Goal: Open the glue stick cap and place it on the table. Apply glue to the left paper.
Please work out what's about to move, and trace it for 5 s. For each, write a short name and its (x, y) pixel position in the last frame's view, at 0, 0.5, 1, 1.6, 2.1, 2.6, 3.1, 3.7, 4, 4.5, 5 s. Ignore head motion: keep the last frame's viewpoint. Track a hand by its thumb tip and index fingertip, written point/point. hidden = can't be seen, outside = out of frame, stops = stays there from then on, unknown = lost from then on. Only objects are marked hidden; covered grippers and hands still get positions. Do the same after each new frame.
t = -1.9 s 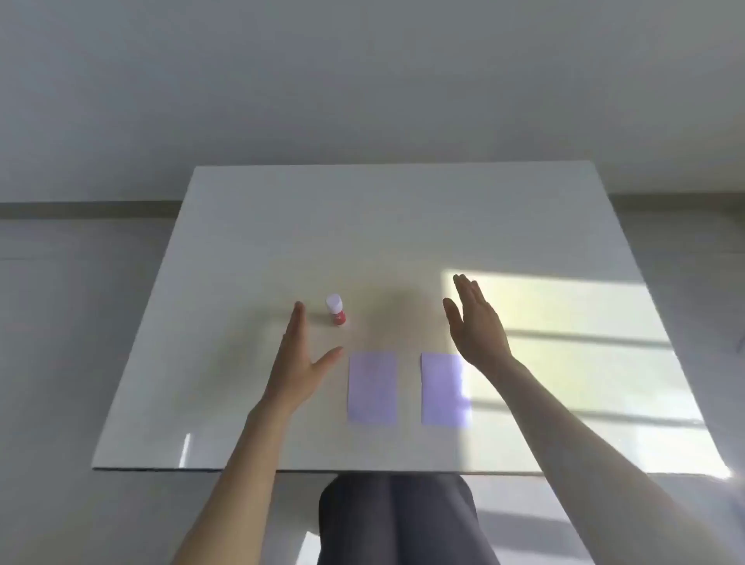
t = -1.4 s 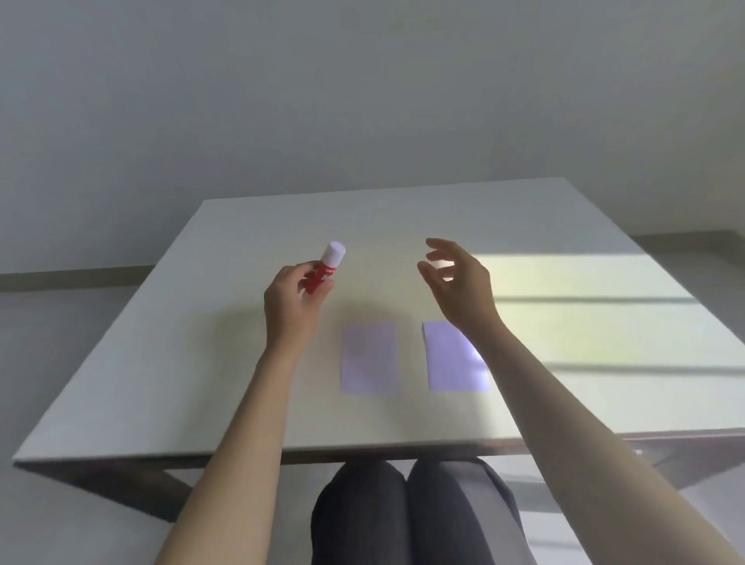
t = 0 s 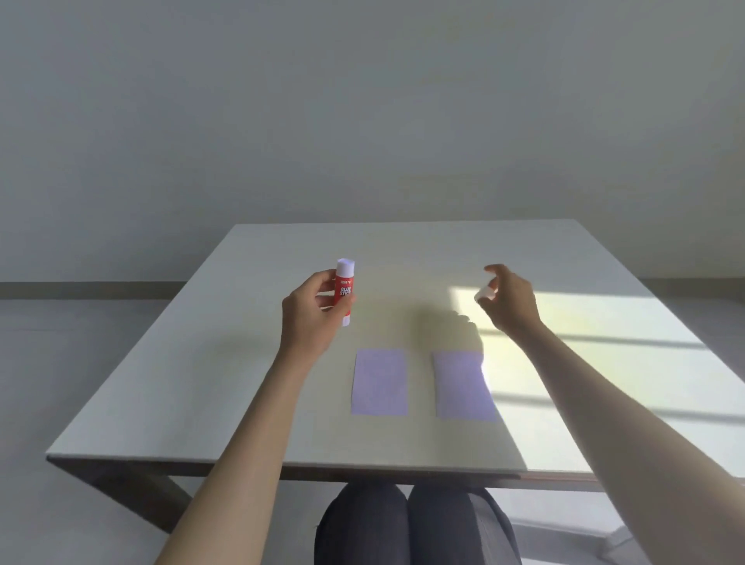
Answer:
red glue stick: (345, 292) (341, 300) (349, 298) (354, 291) (363, 299) (367, 310) (386, 308) (381, 335) (373, 364) (395, 341) (413, 343)
white glue stick cap: (484, 295) (481, 318) stops
left hand: (348, 294)/(347, 280) (347, 302)/(343, 289) (353, 292)/(343, 294) (357, 282)/(354, 285) (363, 291)/(364, 293) (371, 304)/(374, 303) (380, 319)/(382, 294) (362, 395)/(337, 321) (364, 396)/(349, 331) stops
right hand: (484, 296)/(487, 271) (473, 325)/(481, 282) (367, 315)/(364, 306) (374, 306)/(371, 310) (388, 301)/(380, 326) (391, 318)/(386, 347) (401, 309)/(386, 307) (380, 335)/(380, 337) (369, 366)/(371, 368) (394, 339)/(394, 345) (411, 341)/(411, 346)

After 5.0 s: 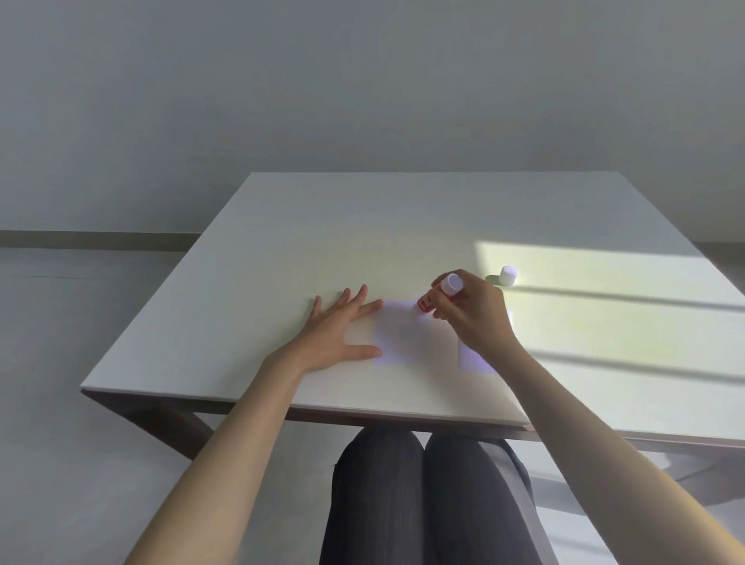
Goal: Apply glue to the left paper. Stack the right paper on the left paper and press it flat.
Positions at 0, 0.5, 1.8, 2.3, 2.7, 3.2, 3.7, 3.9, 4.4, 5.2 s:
red glue stick: (438, 295) (455, 317) (354, 263) stops
purple paper sheet: (402, 332) (402, 332) (405, 325) (393, 353) (460, 285) (519, 291) (516, 319) (515, 322) (511, 329) (469, 314)
left hand: (381, 348)/(366, 284) (381, 351)/(376, 291) (357, 256)/(354, 276) (360, 267)/(343, 249) (392, 297)/(393, 306) (467, 314)/(450, 301) (464, 340)/(444, 319) (462, 346)/(445, 320) (465, 346)/(472, 310) (431, 350)/(432, 302)
right hand: (436, 293)/(436, 298) (452, 317)/(450, 321) (363, 402)/(383, 367) (394, 424)/(396, 427) (497, 303)/(493, 308) (526, 325)/(520, 334) (515, 350)/(525, 360) (514, 349)/(524, 359) (516, 357)/(496, 323) (456, 324)/(453, 288)

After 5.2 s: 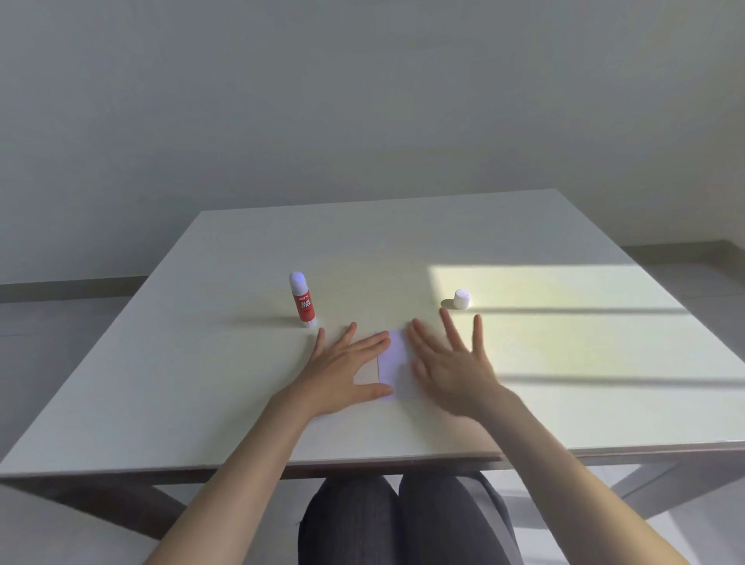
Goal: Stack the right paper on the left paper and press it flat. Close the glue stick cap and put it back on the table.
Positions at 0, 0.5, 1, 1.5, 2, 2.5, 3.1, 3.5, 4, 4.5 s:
red glue stick: (303, 301) (303, 301) (303, 301) (330, 295) (358, 284) (351, 280) (362, 291) (335, 295) (351, 314) (355, 322)
white glue stick cap: (461, 299) (461, 299) (461, 299) (461, 299) (461, 299) (461, 299) (461, 299) (432, 297) (387, 293) (371, 312)
purple paper sheet: (399, 362) (391, 377) stops
left hand: (390, 384)/(388, 332) (390, 385)/(388, 333) (372, 354)/(372, 320) (331, 287)/(341, 307) (357, 275)/(368, 278) (351, 268)/(356, 270) (375, 263)/(354, 278) (356, 298)/(336, 293) (376, 317)/(355, 309) (378, 329)/(353, 321)
right hand: (412, 355)/(407, 317) (406, 381)/(392, 342) (422, 359)/(416, 320) (411, 334)/(406, 320) (373, 316)/(392, 307) (382, 317)/(389, 319) (383, 321)/(388, 332) (455, 305)/(454, 275) (386, 300)/(376, 278) (369, 300)/(394, 320)

